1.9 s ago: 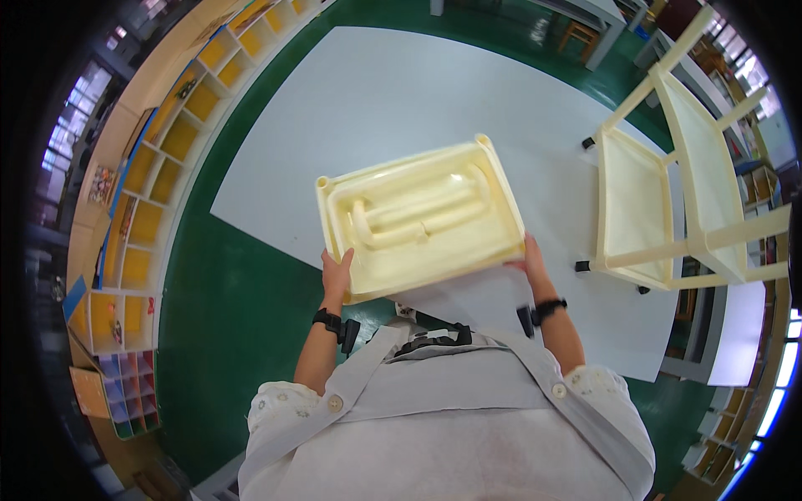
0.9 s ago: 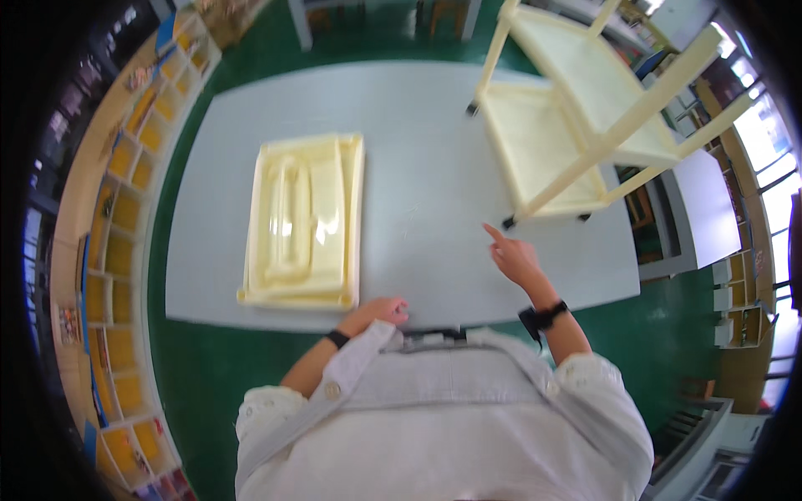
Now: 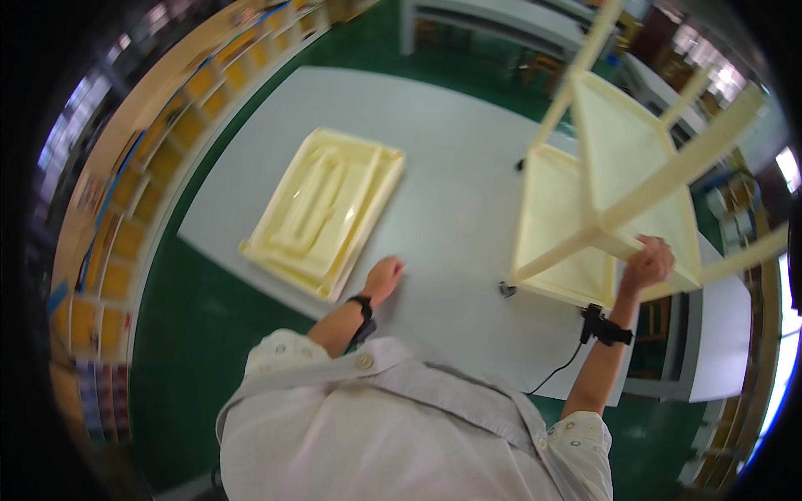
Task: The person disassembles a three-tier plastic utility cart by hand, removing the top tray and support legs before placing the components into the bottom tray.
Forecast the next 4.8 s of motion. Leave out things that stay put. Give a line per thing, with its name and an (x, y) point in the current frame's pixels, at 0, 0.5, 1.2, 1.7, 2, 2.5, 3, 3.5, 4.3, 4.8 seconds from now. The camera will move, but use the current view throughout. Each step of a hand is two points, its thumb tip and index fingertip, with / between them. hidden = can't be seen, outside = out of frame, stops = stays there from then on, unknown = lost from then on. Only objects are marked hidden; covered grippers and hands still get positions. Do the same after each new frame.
cream wheeled cart base: (564, 232) (559, 252) (517, 285) (510, 290) (510, 290) (510, 290) (510, 290) (536, 296) (577, 283) (569, 296)
cream flat shelf tray: (633, 175) (637, 177) (610, 160) (617, 175) (617, 175) (617, 175) (617, 175) (613, 172) (636, 199) (615, 204)
cream plastic leg tube: (683, 165) (639, 70) (621, 36) (574, 15) (568, 21) outside (346, 183) (353, 178) (353, 178) hidden
cream plastic leg tube: (746, 257) (751, 274) (766, 222) (764, 250) (764, 250) (764, 250) (764, 250) (750, 251) (619, 63) (597, 54)
cream plastic leg tube: (685, 98) (717, 104) (656, 45) (698, 69) (698, 69) (698, 69) (698, 69) (718, 68) hidden hidden
cream plastic leg tube: (597, 35) (618, 19) outside outside outside outside outside outside (776, 159) hidden
left hand: (402, 269)/(399, 268) (341, 230)/(334, 226) (603, 150)/(551, 138) (571, 115)/(518, 119) (562, 116)/(507, 123) outside/(447, 18) (342, 217)/(331, 199) (528, 225)/(538, 204) (576, 155)/(556, 165) (558, 152)/(533, 160)
right hand: (658, 241)/(643, 241) (629, 205)/(620, 213) (516, 243)/(544, 193) (486, 238)/(513, 187) (471, 244)/(501, 197) (484, 234)/(515, 193) (696, 252)/(712, 234) (668, 259)/(661, 273) (607, 236)/(624, 223) (578, 258)/(617, 235)

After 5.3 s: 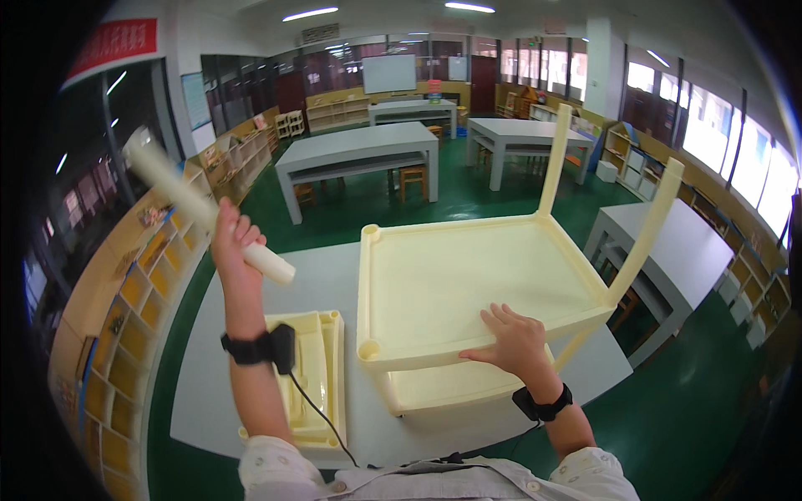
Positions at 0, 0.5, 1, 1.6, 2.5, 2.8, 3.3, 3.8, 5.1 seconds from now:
cream wheeled cart base: (457, 386) (457, 386) (457, 386) (432, 372) (417, 382) stops
cream flat shelf tray: (476, 286) (476, 286) (476, 286) (448, 279) (415, 275) stops
cream plastic leg tube: (211, 210) (280, 363) (268, 372) hidden hidden hidden hidden hidden hidden
cream plastic leg tube: (647, 232) (647, 232) (647, 232) (472, 263) (268, 240) (210, 240) (295, 356) (268, 363) hidden
cream plastic leg tube: (555, 160) (555, 160) (555, 160) (605, 211) (562, 232) (562, 232) (562, 232) (555, 221) (566, 217)
left hand: (224, 202)/(237, 214) (280, 389)/(273, 375) (318, 343)/(301, 314) (379, 265)/(386, 261) (349, 280)/(334, 303) (248, 264)/(258, 281) (290, 388)/(280, 370) (270, 393)/(264, 370) (409, 364)/(400, 324)
right hand: (462, 358)/(488, 314) (449, 346)/(483, 312) (655, 308)/(686, 303) (480, 376)/(481, 358) (427, 351)/(453, 315) (418, 355)/(446, 316) (570, 297)/(611, 268) (511, 264)/(518, 274) (524, 262)/(533, 274)

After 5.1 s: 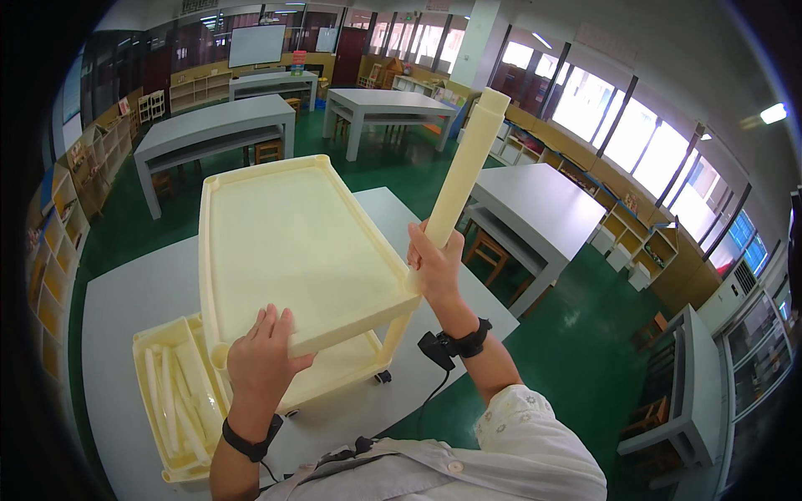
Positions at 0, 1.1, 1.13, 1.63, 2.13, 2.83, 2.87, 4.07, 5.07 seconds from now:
cream wheeled cart base: (332, 369) (332, 369) (332, 369) (332, 369) (332, 369) (327, 385) (326, 385) (336, 395) (379, 327)
cream flat shelf tray: (294, 257) (294, 257) (294, 257) (294, 257) (294, 257) (298, 292) (298, 293) (309, 304) (385, 234)
cream plastic leg tube: (460, 182) (482, 172) (472, 175) (136, 279) (173, 405) stops
left hand: (305, 358)/(286, 317) (329, 344)/(304, 303) (326, 345)/(299, 300) (171, 358)/(149, 344) (205, 390)/(190, 374) (239, 384)/(216, 345) (238, 384)/(217, 346) (249, 390)/(279, 387) (294, 309)/(305, 302)
right hand: (410, 231)/(421, 242) (480, 171)/(476, 171) (463, 188)/(452, 185) (399, 289)/(381, 268) (449, 273)/(427, 264) (456, 296)/(428, 298) (457, 295)/(429, 298) (469, 296)/(441, 296) (462, 297)/(474, 287)

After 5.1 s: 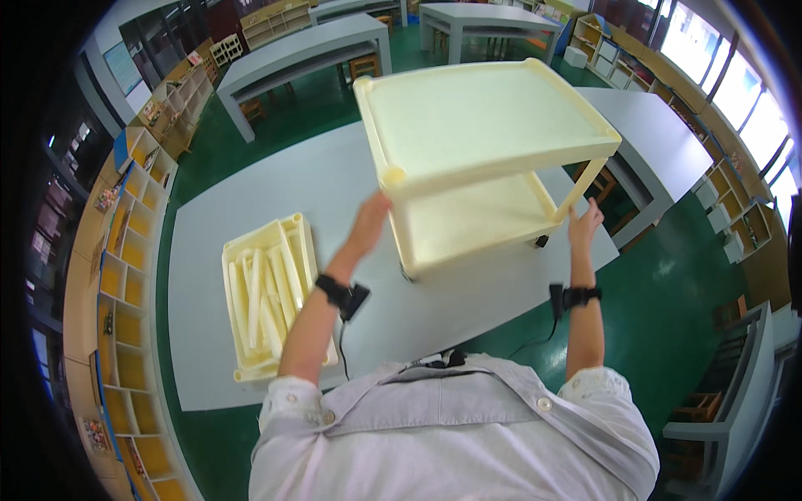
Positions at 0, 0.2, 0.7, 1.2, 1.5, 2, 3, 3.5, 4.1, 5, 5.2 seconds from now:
cream wheeled cart base: (474, 223) (442, 241) (443, 263) (428, 285) (418, 293) (415, 290) (466, 249) (468, 253) (440, 234) (455, 253) (450, 262)
cream flat shelf tray: (482, 123) (475, 146) (475, 154) (419, 157) (389, 168) (387, 168) (467, 139) (469, 157) (435, 141) (493, 158) (487, 161)
left hand: (385, 198)/(398, 192) (459, 263)/(464, 246) (338, 191)/(356, 181) (324, 279)/(340, 259) (300, 305)/(325, 280) (287, 295)/(315, 270) (413, 219)/(416, 191) (449, 216)/(466, 210) (300, 214)/(320, 205) (358, 170)/(372, 161) (364, 195)/(382, 194)
right hand: (562, 205)/(576, 198) (512, 247)/(504, 234) (542, 289)/(514, 267) (557, 251)/(544, 234) (537, 238)/(514, 226) (539, 228)/(511, 224) (615, 228)/(583, 216) (611, 204)/(593, 196) (510, 253)/(504, 249) (582, 279)/(527, 275) (593, 271)/(556, 252)

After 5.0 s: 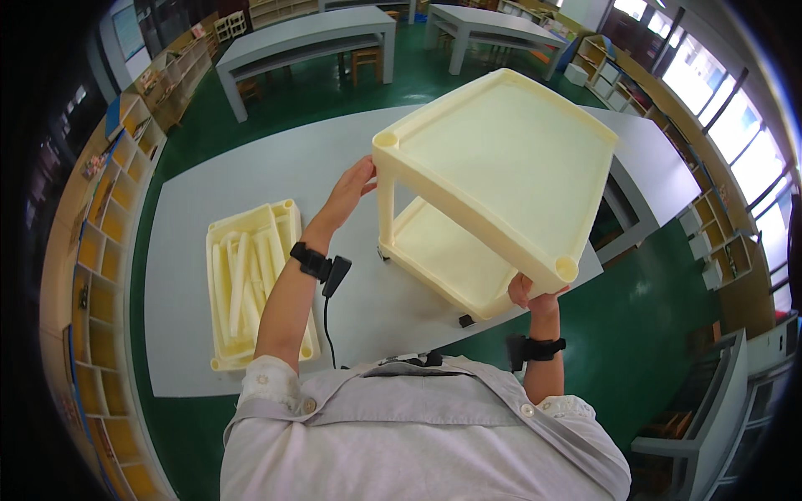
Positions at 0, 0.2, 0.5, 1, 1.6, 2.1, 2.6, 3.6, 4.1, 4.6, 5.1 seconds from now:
cream wheeled cart base: (454, 257) (447, 266) (441, 276) (436, 288) (435, 279) (436, 272) (439, 220) (486, 208) stops
cream flat shelf tray: (504, 169) (496, 171) (484, 165) (461, 167) (462, 153) (452, 149) (403, 70) (329, 242) (385, 313) (230, 244) (375, 214)
left hand: (368, 163)/(381, 156) (371, 190)/(387, 190) (346, 223)/(369, 216) (347, 266)/(366, 248) (330, 246)/(370, 257) (350, 196)/(359, 190) (252, 161)/(278, 142) (321, 357)/(302, 328) (326, 415)/(321, 400) (151, 390)/(127, 398) (207, 361)/(207, 356)
right hand: (575, 292)/(523, 284) (585, 286)/(552, 265) (593, 284)/(557, 252) (590, 255)/(573, 238) (597, 247)/(576, 226) (548, 229)/(560, 222) (586, 180)/(585, 179) (564, 236)/(567, 222) (449, 293)/(421, 262) (352, 188)/(356, 148) (448, 204)/(448, 202)

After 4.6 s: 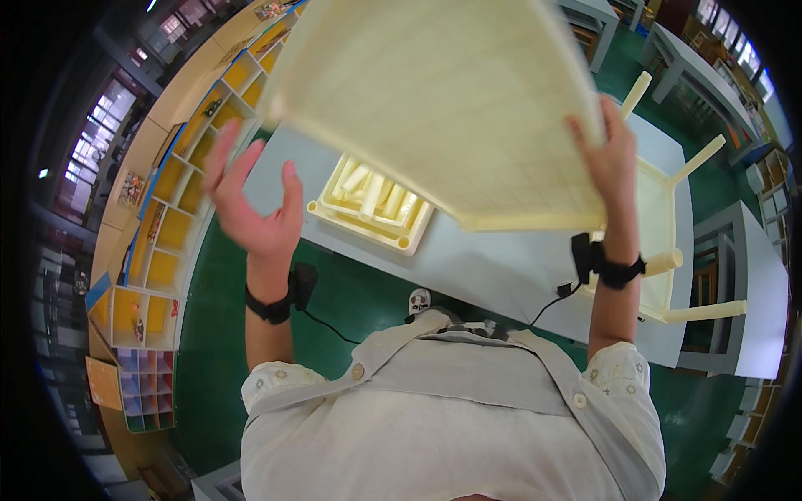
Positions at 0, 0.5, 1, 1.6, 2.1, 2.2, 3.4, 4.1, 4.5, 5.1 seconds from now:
cream tray with nested bin and handles: (376, 200) (395, 175) (392, 188) (398, 193) (391, 188) (390, 187) (499, 200) (473, 200) (454, 192) (454, 191)
cream flat shelf tray: (439, 106) (550, 172) (516, 221) (507, 203) (507, 203) (507, 203) hidden hidden hidden hidden
cream plastic leg tube: (356, 178) (389, 162) (378, 179) (383, 187) (378, 182) (374, 178) (500, 180) (483, 185) (447, 170) (455, 169)
left hand: (292, 164)/(266, 150) (318, 203)/(320, 199) (341, 197)/(337, 191) (331, 209)/(329, 205) (333, 199)/(333, 197) (329, 200)/(329, 201) (429, 195)/(422, 194) (409, 211)/(400, 216) (396, 217)/(387, 222) (390, 234)/(393, 245)
right hand: (572, 128)/(589, 101) (616, 201)/(615, 202) (577, 226)/(593, 230) (487, 207)/(497, 202) (429, 216)/(453, 198) (428, 212)/(449, 192) (537, 240)/(553, 232) (524, 228)/(525, 224) (507, 206)/(507, 205) (513, 227)/(512, 229)

